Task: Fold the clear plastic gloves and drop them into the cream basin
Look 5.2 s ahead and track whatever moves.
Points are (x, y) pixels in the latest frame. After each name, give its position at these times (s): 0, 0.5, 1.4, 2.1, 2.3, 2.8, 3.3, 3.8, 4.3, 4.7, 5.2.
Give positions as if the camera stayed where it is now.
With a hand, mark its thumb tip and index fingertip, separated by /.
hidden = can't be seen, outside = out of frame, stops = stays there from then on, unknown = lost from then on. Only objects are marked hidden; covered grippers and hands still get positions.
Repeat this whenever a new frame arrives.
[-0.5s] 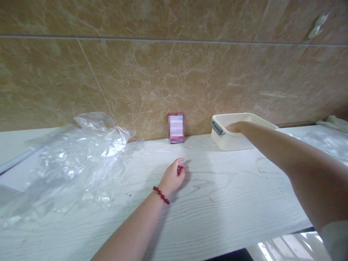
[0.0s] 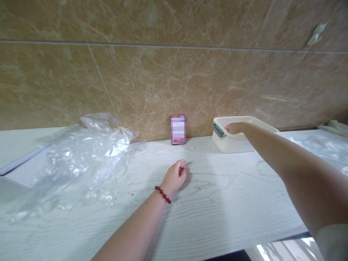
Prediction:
clear plastic glove: hidden hidden hidden hidden (132, 162) (164, 161) (178, 173) (176, 171) (171, 157) (168, 153) (168, 159)
left hand: (185, 171)/(187, 162) (185, 172)/(187, 163) (169, 164)/(172, 157) (128, 161)/(126, 162) (127, 158)/(127, 163) (156, 154)/(159, 160) (172, 162)/(177, 167) (172, 161)/(170, 166) (160, 155)/(160, 157) (152, 153)/(150, 153) (145, 155)/(148, 151)

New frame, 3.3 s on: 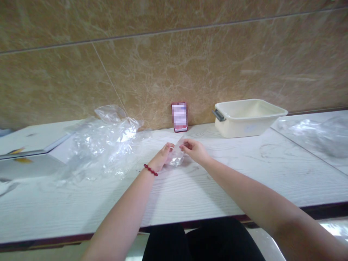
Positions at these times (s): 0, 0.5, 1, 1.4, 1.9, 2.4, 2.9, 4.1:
clear plastic glove: (176, 154) (175, 152) (170, 140) (167, 136) (167, 142) (175, 149) (180, 154) (180, 165)
left hand: (170, 143)/(176, 148) (171, 143)/(170, 148) (160, 138)/(160, 140) (153, 136)/(152, 136) (146, 138)/(149, 135) (166, 144)/(163, 143) (158, 138)/(165, 140) (171, 143)/(172, 142)
right hand: (181, 147)/(179, 144) (182, 143)/(183, 140) (189, 136)/(191, 138) (194, 135)/(194, 136) (197, 133)/(198, 134) (189, 144)/(191, 132) (186, 141)/(186, 143) (187, 136)/(190, 136)

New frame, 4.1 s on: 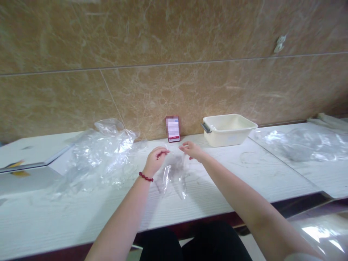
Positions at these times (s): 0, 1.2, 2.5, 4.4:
clear plastic glove: (173, 173) (179, 168) (167, 134) (180, 166)
left hand: (166, 153)/(167, 152) (157, 155)/(159, 149) (156, 137)/(153, 126) (202, 202)/(200, 181)
right hand: (179, 147)/(182, 146) (183, 143)/(184, 147) (185, 133)/(181, 132) (187, 152)/(188, 153)

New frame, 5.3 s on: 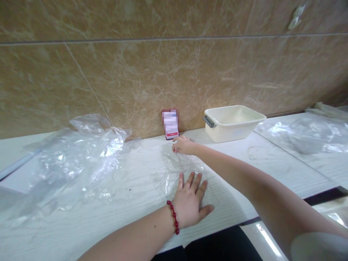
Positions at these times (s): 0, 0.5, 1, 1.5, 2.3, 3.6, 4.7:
clear plastic glove: (182, 167) (172, 170) (173, 168) (173, 168) (176, 168) (172, 169) (169, 176)
right hand: (176, 151)/(174, 150) (169, 163)/(164, 163) (166, 165)/(157, 156) (184, 164)/(177, 159) (189, 157)/(185, 147) (170, 206)/(167, 181) (177, 168)/(172, 170)

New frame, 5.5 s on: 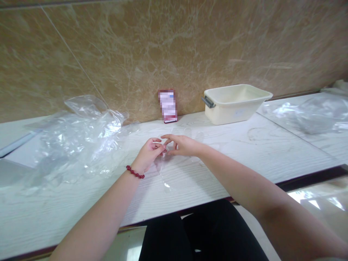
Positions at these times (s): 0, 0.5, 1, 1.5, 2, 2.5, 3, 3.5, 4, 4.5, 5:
clear plastic glove: (167, 155) (167, 158) (168, 158) (169, 157) (169, 157) (170, 156) (173, 155) (178, 154) (184, 150) stops
left hand: (166, 146)/(162, 142) (159, 154)/(161, 152) (164, 162)/(165, 152) (167, 167)/(164, 154) (166, 168)/(163, 153) (163, 174)/(162, 151) (161, 174)/(162, 148) (165, 156)/(165, 142) (195, 152)/(194, 147) (183, 134)/(185, 131) (186, 135)/(189, 139)
right hand: (169, 154)/(161, 139) (175, 150)/(168, 149) (177, 151)/(172, 155) (178, 145)/(170, 150) (178, 157)/(172, 152) (182, 153)/(176, 149) (185, 137)/(183, 136) (201, 135)/(203, 133) (201, 131)/(200, 133) (192, 135)/(190, 130) (189, 135)/(186, 132)

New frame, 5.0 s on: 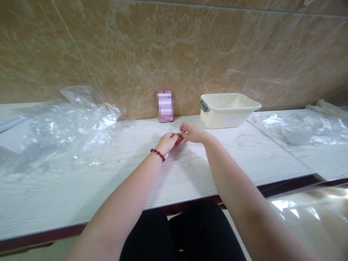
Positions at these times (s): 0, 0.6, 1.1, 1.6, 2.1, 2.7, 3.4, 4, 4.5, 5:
clear plastic glove: (177, 149) (177, 149) (177, 150) (177, 150) (176, 151) (177, 151) (175, 150) (175, 150) (173, 149) (172, 155)
left hand: (180, 135)/(181, 139) (173, 140)/(177, 137) (173, 140)/(175, 137) (172, 140)/(174, 137) (169, 141)/(171, 137) (190, 156)/(184, 143) (164, 148)/(165, 141) (152, 189)/(159, 182) (152, 174)/(157, 172) (156, 188)/(160, 182)
right hand: (182, 135)/(179, 132) (189, 147)/(185, 142) (189, 148)/(185, 141) (190, 150)/(184, 142) (190, 150)/(184, 142) (190, 152)/(184, 143) (191, 152)/(184, 141) (199, 175)/(191, 170) (196, 188)/(184, 164) (191, 187)/(178, 186)

